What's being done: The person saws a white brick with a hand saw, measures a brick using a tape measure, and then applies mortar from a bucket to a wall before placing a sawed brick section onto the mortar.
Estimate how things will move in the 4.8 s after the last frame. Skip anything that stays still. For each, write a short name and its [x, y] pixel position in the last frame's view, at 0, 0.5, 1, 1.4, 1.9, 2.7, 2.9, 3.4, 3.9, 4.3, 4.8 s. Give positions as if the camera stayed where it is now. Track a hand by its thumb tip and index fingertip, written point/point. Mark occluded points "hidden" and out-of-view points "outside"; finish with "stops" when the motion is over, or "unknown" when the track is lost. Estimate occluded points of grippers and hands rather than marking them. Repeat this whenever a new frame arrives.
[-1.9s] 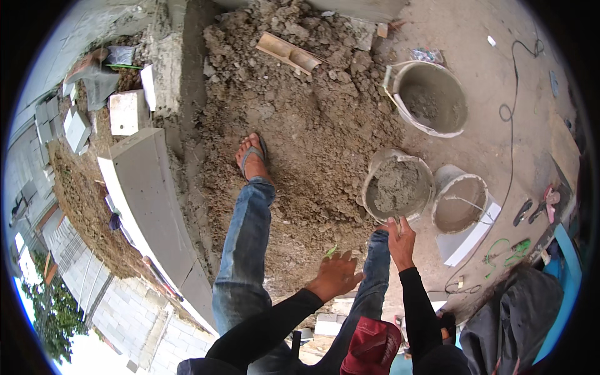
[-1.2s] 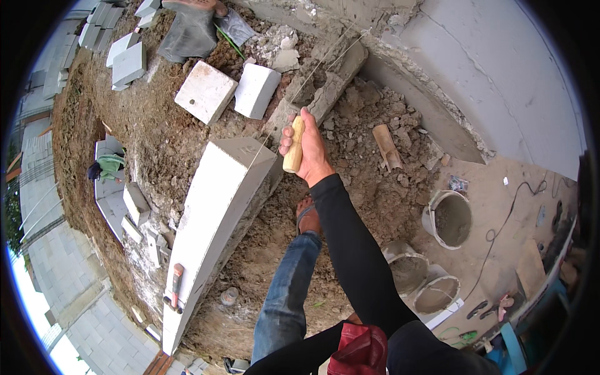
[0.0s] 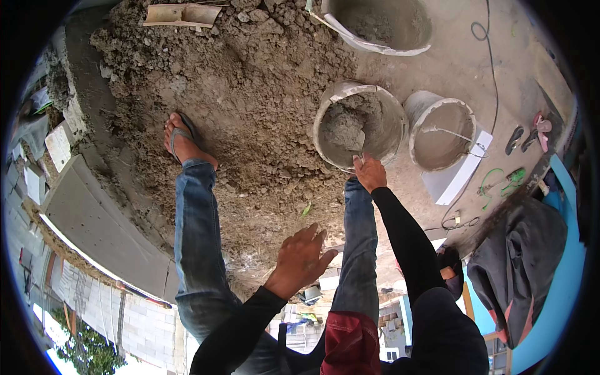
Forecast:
steel trowel with wooden handle: [354, 142] [358, 145] [227, 133] [67, 136] [96, 73] [359, 150] [380, 107] [386, 117] [349, 134] [345, 147] [314, 148]
left hand: [336, 254]/[322, 233] [339, 248]/[326, 228] [343, 238]/[330, 221] [341, 228]/[337, 206] [335, 232]/[334, 201] [335, 244]/[322, 222] [336, 244]/[325, 225] [333, 247]/[321, 228] [334, 249]/[322, 230] [335, 248]/[322, 228] [331, 241]/[320, 223]
right hand: [356, 155]/[362, 155] [357, 161]/[365, 159] [223, 167]/[257, 142] [68, 132]/[73, 148] [100, 82]/[116, 84] [368, 181]/[380, 172] [380, 134]/[387, 123] [379, 139]/[387, 134] [348, 147]/[355, 140] [348, 163]/[353, 157] [318, 173]/[325, 171]

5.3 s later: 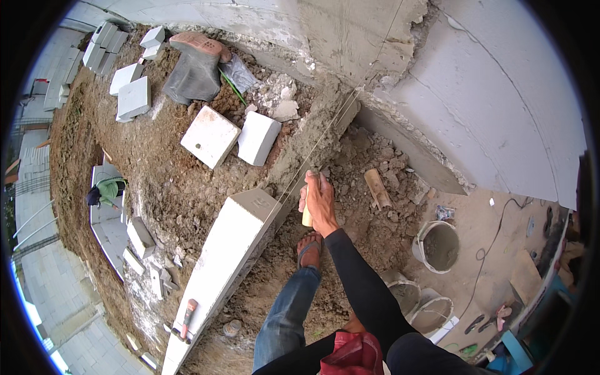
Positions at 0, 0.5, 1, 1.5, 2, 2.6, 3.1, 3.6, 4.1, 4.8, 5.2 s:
steel trowel with wooden handle: [316, 167] [306, 110] [355, 165] [346, 107] [350, 126] [404, 299] [398, 295] [380, 301] [373, 297] [406, 306] [351, 217]
left hand: [347, 283]/[339, 272] [320, 247]/[311, 237] [387, 323]/[384, 308] [395, 320]/[390, 305] [376, 333]/[379, 319] [374, 343]/[365, 332] [360, 324]/[349, 314] [366, 304]/[363, 291] [365, 303]/[363, 290] [365, 352]/[369, 337] [379, 329]/[381, 313]
right hand: [308, 173]/[303, 182] [311, 120]/[295, 123] [349, 188]/[356, 180] [340, 120]/[346, 130] [357, 142]/[347, 147] [401, 317]/[403, 317] [396, 303]/[395, 306] [377, 309]/[378, 311] [371, 305]/[371, 304] [400, 319]/[401, 317] [342, 240]/[346, 234]

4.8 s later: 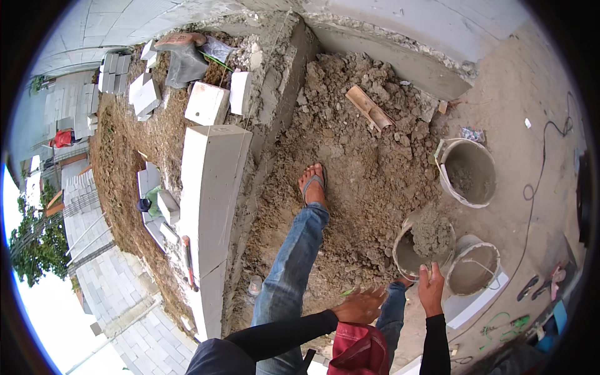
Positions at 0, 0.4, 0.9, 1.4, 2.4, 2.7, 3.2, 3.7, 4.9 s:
steel trowel with wooden handle: [431, 249] [321, 127] [250, 71] [263, 100] [367, 110] [354, 59] [310, 170] [293, 189] [335, 117]
left hand: [377, 310]/[385, 290] [391, 277]/[396, 256] [389, 258]/[396, 236] [397, 247]/[401, 220] [397, 230]/[400, 223] [401, 214]/[403, 198] [294, 213]/[354, 226] [271, 212]/[315, 217] [315, 154]/[346, 161]
right hand: [422, 267]/[426, 265] [311, 151]/[325, 150] [260, 70]/[251, 78] [272, 108]/[280, 117] [364, 130]/[374, 134] [365, 110]/[377, 112] [282, 253]/[301, 230] [204, 75]/[216, 75] [266, 86]/[244, 84]

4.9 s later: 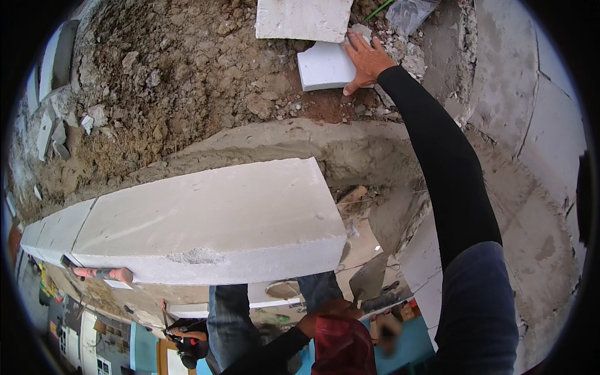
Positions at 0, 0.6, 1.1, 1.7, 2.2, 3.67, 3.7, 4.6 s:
steel trowel with wooden handle: [365, 286] [362, 285] [355, 279] [368, 282] [363, 275] [356, 277] [356, 278] [354, 259]
small white brick offcut: [327, 66] [398, 104] [397, 106] [402, 108] stops
square white brick piece with dark spot: [303, 18] [303, 18] [303, 18] [303, 18] [303, 18] [322, 80] [322, 80] [314, 86]
left hand: [355, 321]/[352, 319] [360, 315]/[349, 316] [353, 309]/[348, 310] [365, 310]/[359, 308] [359, 307]/[349, 313] [355, 302]/[342, 307] [355, 303]/[342, 307] [343, 291]/[337, 295]
right hand: [353, 93]/[346, 42] [419, 128]/[406, 82] [397, 126]/[377, 86] [410, 123]/[386, 90] [330, 52]/[341, 19] [343, 90]/[363, 53] [342, 91]/[362, 51] [266, 88]/[276, 55]

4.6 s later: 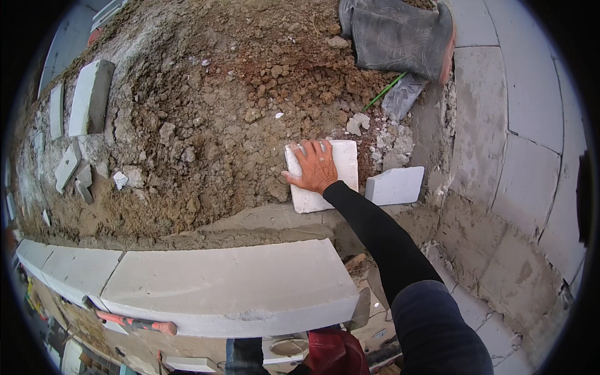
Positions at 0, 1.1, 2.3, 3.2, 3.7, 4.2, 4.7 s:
steel trowel with wooden handle: [357, 314] [362, 325] outside [451, 328] [459, 316] [434, 362] [420, 359]
left hand: [349, 341]/[344, 345] [361, 348]/[356, 348] outside/[327, 366] outside outside outside outside
right hand: [283, 175]/[292, 146] [291, 188]/[285, 166] outside [438, 337]/[444, 323] [441, 339]/[446, 330] outside outside

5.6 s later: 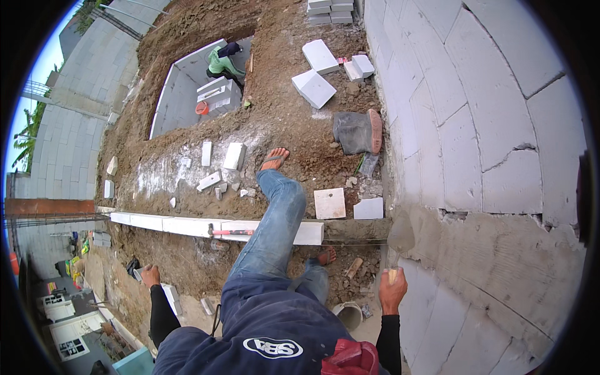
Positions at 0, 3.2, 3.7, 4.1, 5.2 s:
steel trowel with wooden handle: [398, 247] hidden [303, 346] [238, 334] [241, 315]
large white brick with chipped corners: [320, 56] [334, 141] [357, 198] [359, 203] [361, 206]
left hand: [154, 264]/[149, 263] [314, 147]/[315, 137] [339, 194]/[341, 184] [349, 198]/[347, 190] [353, 202]/[348, 195]
right hand: [386, 271]/[394, 274] [416, 100]/[420, 99] [281, 340]/[277, 342] [222, 332]/[221, 335] [232, 313]/[230, 315]

